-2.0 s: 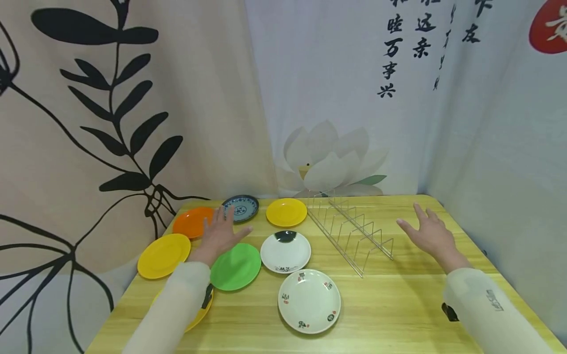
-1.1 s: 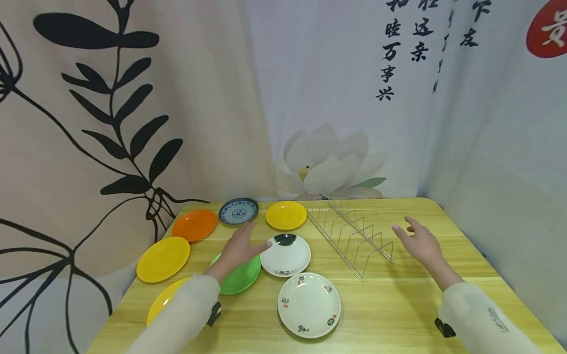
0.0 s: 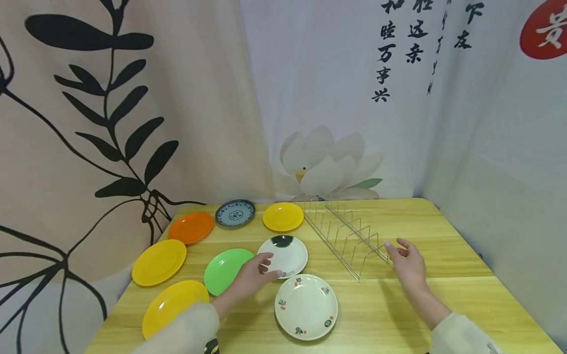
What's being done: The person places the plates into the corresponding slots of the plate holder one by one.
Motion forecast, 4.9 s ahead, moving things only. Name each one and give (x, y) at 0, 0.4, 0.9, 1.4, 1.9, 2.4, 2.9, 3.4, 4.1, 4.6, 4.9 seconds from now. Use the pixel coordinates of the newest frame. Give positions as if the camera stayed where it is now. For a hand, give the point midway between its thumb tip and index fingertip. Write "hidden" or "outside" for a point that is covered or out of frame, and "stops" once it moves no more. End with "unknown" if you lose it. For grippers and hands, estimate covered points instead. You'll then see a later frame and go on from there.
white plate with floral pattern: (306, 307) (306, 307) (306, 307) (306, 306) (306, 307) (312, 270) (322, 226) (341, 208) (313, 186) (304, 180) (304, 177)
left hand: (272, 263) (273, 274) (277, 283) (279, 291) (279, 290) (282, 259) (294, 220) (314, 205) (289, 185) (280, 178) (281, 176)
right hand: (387, 240) (379, 247) (377, 246) (376, 246) (378, 244) (382, 240) stops

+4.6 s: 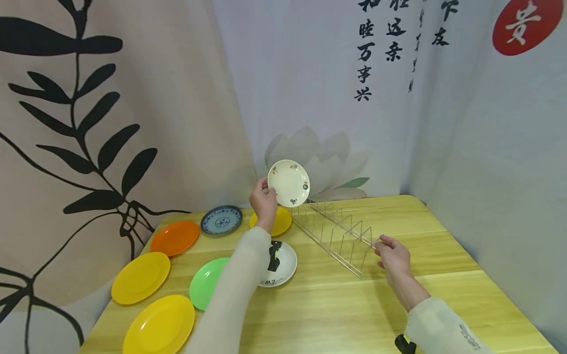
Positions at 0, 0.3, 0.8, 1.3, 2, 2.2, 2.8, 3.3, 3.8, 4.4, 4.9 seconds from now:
white plate with floral pattern: (289, 183) (290, 179) (293, 181) (297, 188) (302, 200) stops
small yellow plate: (277, 221) (277, 221) (277, 221) (277, 221) (277, 221) (277, 221) (277, 221) (277, 221) (269, 218) (263, 218) (257, 216)
left hand: (265, 182) (266, 180) (269, 182) (277, 187) (264, 192) (254, 198) (243, 222) (247, 227) (248, 226) (244, 222) (237, 220)

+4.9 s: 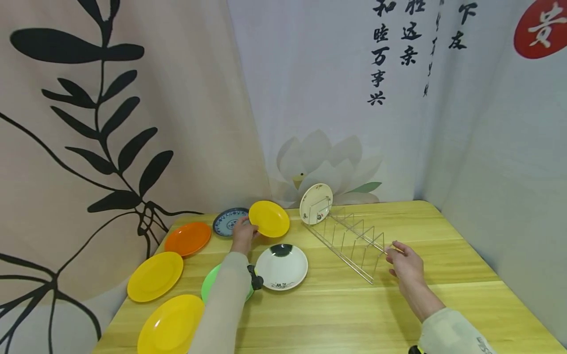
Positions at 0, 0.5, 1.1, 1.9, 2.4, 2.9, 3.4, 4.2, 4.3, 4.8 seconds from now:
small yellow plate: (269, 219) (266, 213) (270, 197) (289, 180) (304, 182) (312, 189) (314, 195) (322, 209) stops
left hand: (249, 222) (246, 216) (249, 201) (266, 185) (281, 186) (291, 192) (294, 198) (294, 204) (293, 204) (275, 204)

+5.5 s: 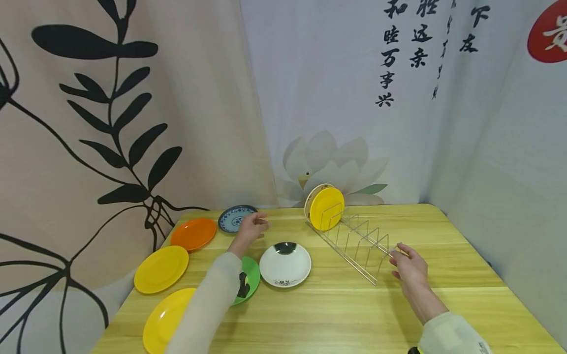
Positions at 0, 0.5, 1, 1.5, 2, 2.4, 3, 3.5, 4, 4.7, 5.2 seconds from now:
white plate with dark patch: (285, 265) (285, 265) (285, 265) (285, 265) (286, 265) (284, 257) (276, 244) (271, 227) (269, 212) (276, 193) (285, 184)
left hand: (263, 221) (259, 237) (260, 244) (265, 249) (266, 251) (261, 243) (252, 235) (247, 224) (245, 213) (251, 198) (261, 190)

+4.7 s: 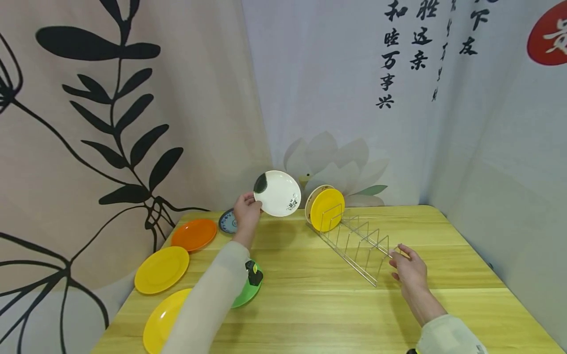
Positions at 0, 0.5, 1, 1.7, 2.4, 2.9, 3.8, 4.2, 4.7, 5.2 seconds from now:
white plate with dark patch: (277, 194) (287, 185) (298, 183) (318, 190) (328, 201) (335, 217) stops
left hand: (252, 198) (262, 191) (274, 188) (294, 193) (305, 202) (312, 210) (285, 204) (243, 213) (185, 233) (148, 263)

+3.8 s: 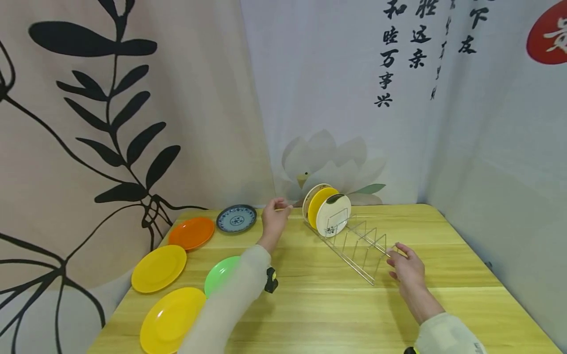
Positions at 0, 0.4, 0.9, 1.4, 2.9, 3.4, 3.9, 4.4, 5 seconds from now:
medium yellow plate: (159, 268) (159, 268) (159, 268) (159, 268) (163, 267) (173, 264) (176, 265) (179, 252) (199, 228)
left hand: (283, 203) (241, 212) (183, 232) (145, 263) (134, 287) (138, 278) (148, 272) (152, 261) (175, 233)

